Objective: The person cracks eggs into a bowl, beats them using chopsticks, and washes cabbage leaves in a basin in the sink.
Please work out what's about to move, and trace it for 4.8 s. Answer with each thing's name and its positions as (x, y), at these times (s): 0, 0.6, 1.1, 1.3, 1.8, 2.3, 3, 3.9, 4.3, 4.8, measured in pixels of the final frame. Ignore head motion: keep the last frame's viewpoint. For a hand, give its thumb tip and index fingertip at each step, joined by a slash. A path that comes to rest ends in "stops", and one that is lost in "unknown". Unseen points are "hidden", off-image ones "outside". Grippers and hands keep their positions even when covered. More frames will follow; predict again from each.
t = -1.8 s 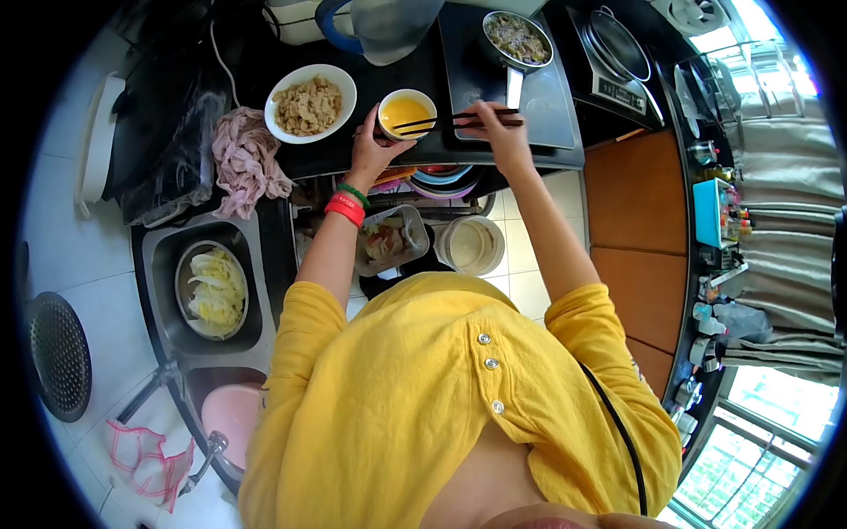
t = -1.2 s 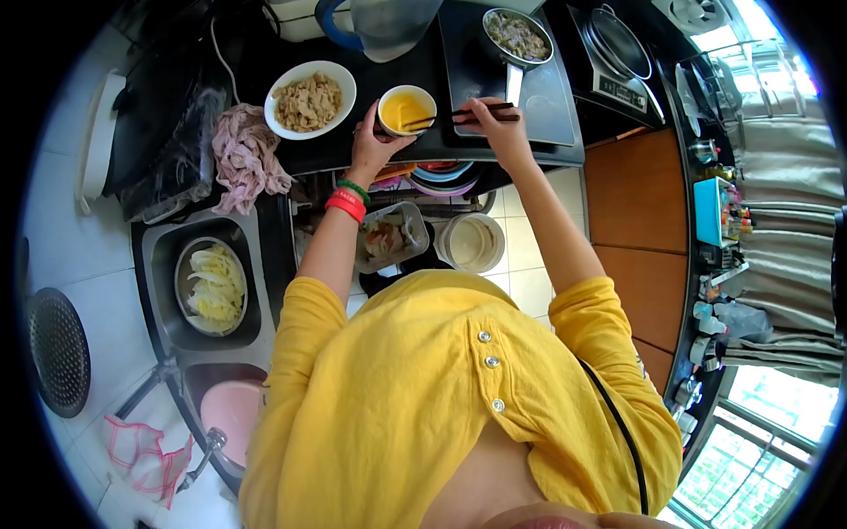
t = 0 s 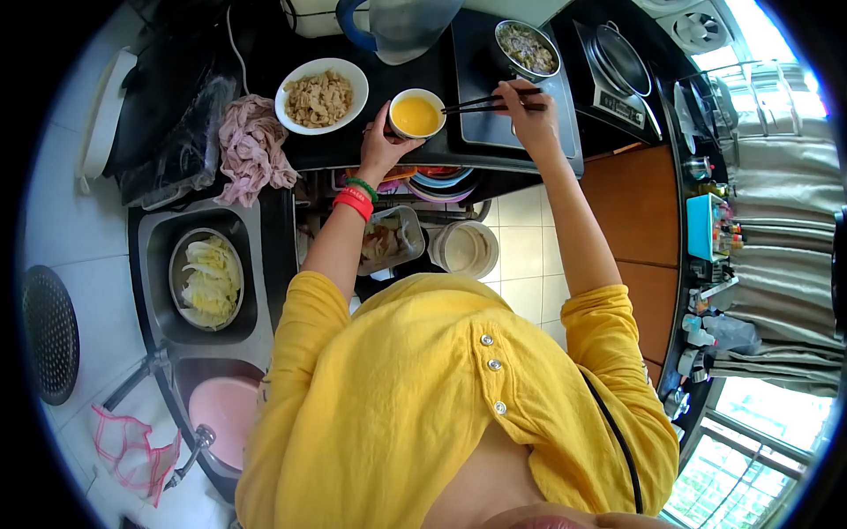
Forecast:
small white bowl of beaten egg: (416, 115) (415, 110) (433, 140) stops
pair of dark chopsticks: (487, 104) (434, 101) (445, 128) (449, 140) stops
bunch of cabbage leaves: (209, 279) (209, 279) (209, 279) (209, 279) (209, 279) (209, 279) (225, 309) (232, 293) (225, 304) (239, 440)
chrome tap handle: (163, 365) (163, 365) (163, 365) (163, 365) (163, 365) (191, 400) (189, 379) stops
left hand: (421, 143)/(393, 103) (409, 142)/(374, 106) (324, 232)/(295, 205) (248, 297)/(218, 299) (209, 336)/(186, 352) (191, 425)/(186, 419) (217, 347)/(202, 360) (191, 318)/(209, 316) (179, 334)/(185, 317) (227, 488)/(223, 468)
right hand: (502, 85)/(496, 90) (423, 142)/(415, 128) (379, 209)/(351, 171) (297, 299)/(273, 269) (242, 331)/(227, 311) (255, 338)/(243, 332) (245, 337)/(234, 331) (206, 311)/(205, 272) (192, 310)/(199, 312) (223, 468)/(223, 457)

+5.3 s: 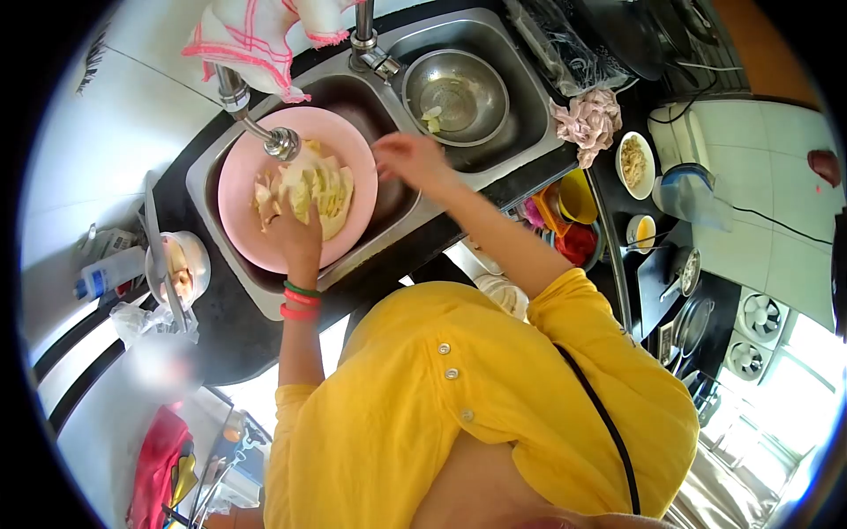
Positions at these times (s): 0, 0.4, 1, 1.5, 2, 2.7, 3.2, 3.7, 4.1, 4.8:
steel colander: (455, 98) (455, 98) (455, 98) (462, 111) (536, 34) (413, 158) (350, 219) (315, 249) (368, 204) (473, 96)
small cabbage leaf piece: (431, 119) (438, 112) (375, 164) hidden hidden hidden hidden hidden hidden hidden
small cabbage scraps: hidden hidden hidden hidden (476, 65) (476, 65) (475, 80) (474, 101) (472, 122) (519, 133)
left hand: (311, 200)/(285, 188) (376, 194)/(371, 202) (335, 188)/(348, 185) (367, 180)/(357, 165) (537, 8)/(524, 28) (411, 195)/(406, 179) (366, 269)/(358, 252) (331, 308)/(321, 287) (356, 262)/(353, 247) (441, 135)/(417, 118)
right hand: (377, 154)/(375, 150) (436, 120)/(431, 107) (378, 167)/(368, 157) (513, 116)/(523, 117) (620, 45)/(615, 47) (516, 101)/(513, 98) (482, 66)/(478, 59) (461, 153)/(451, 151) (480, 120)/(475, 116) (526, 128)/(524, 127)

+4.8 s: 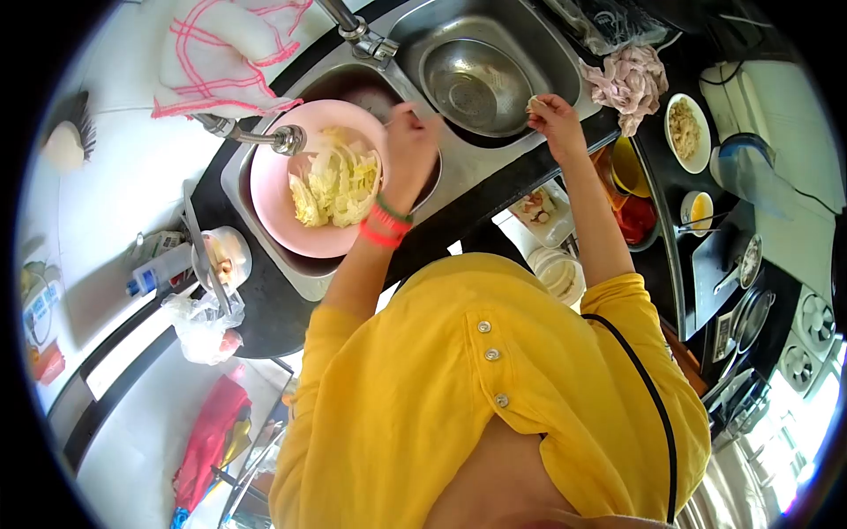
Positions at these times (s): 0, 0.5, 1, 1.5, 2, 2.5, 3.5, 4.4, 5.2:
bunch of cabbage leaves: (336, 181) (336, 181) (336, 181) (340, 218) (328, 207) (303, 217) (321, 203) (302, 233) (297, 235)
small cabbage scraps: (535, 106) (461, 85) hidden hidden hidden hidden hidden hidden hidden
chrome faucet spray head: (288, 139) (327, 110) (334, 101) (292, 136) (307, 144) stops
left hand: (437, 122)/(413, 108) (324, 99)/(316, 96) (322, 97)/(325, 95) (312, 138)/(277, 128) (345, 179)/(319, 166) (299, 187)/(286, 183) (325, 160)/(312, 156) (325, 186)/(295, 176) (355, 189)/(331, 166)
right hand: (534, 101)/(533, 100) (464, 79)/(461, 80) (432, 72)/(432, 66) (361, 160)/(353, 154) (386, 178)/(397, 158) (386, 176)/(397, 157) (375, 188)/(380, 181) (376, 189)/(378, 172) (384, 187)/(395, 154)

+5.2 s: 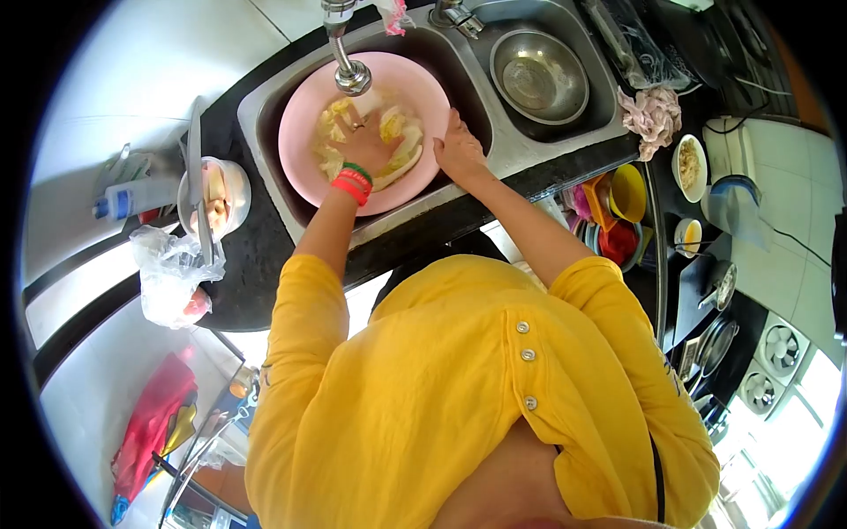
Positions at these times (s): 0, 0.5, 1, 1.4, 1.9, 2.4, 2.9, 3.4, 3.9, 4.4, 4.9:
bunch of cabbage leaves: (369, 139) (368, 153) (358, 153) (356, 157) (355, 157) (369, 147) (384, 143) (375, 139) (370, 131) (379, 119) (378, 121)
left hand: (395, 138)/(377, 107) (357, 147)/(351, 129) (399, 179)/(361, 129) (399, 173)/(358, 135) (399, 174)/(360, 136) (389, 147)/(364, 115) (380, 140)/(358, 109) (398, 133)/(355, 96) (407, 148)/(374, 103) (376, 144)/(379, 137) (434, 152)/(431, 131)
right hand: (435, 140)/(455, 110) (431, 150)/(450, 118) (431, 153)/(449, 122) (430, 158)/(447, 127) (429, 160)/(446, 127) (434, 149)/(454, 119) (434, 144)/(452, 115) (436, 140)/(456, 111) (438, 136)/(454, 109) (488, 124)/(512, 96) (545, 328)/(543, 333)

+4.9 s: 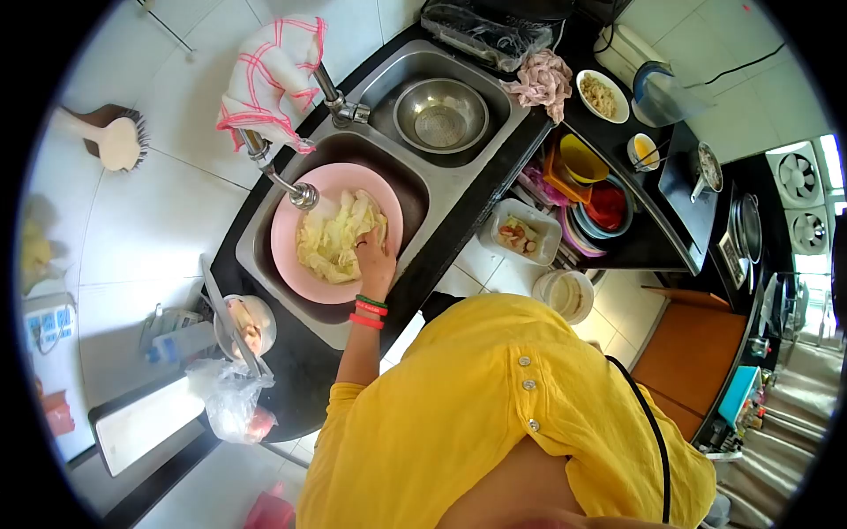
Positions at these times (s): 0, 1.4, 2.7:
bunch of cabbage leaves: (339, 238) (336, 241) (423, 195)
chrome tap handle: (359, 115) (359, 115) (390, 83)
left hand: (388, 240)/(377, 226) (369, 254)/(353, 232) (424, 71)/(426, 75)
right hand: (570, 330)/(572, 335) (589, 339)/(585, 340) (578, 364)/(574, 365)

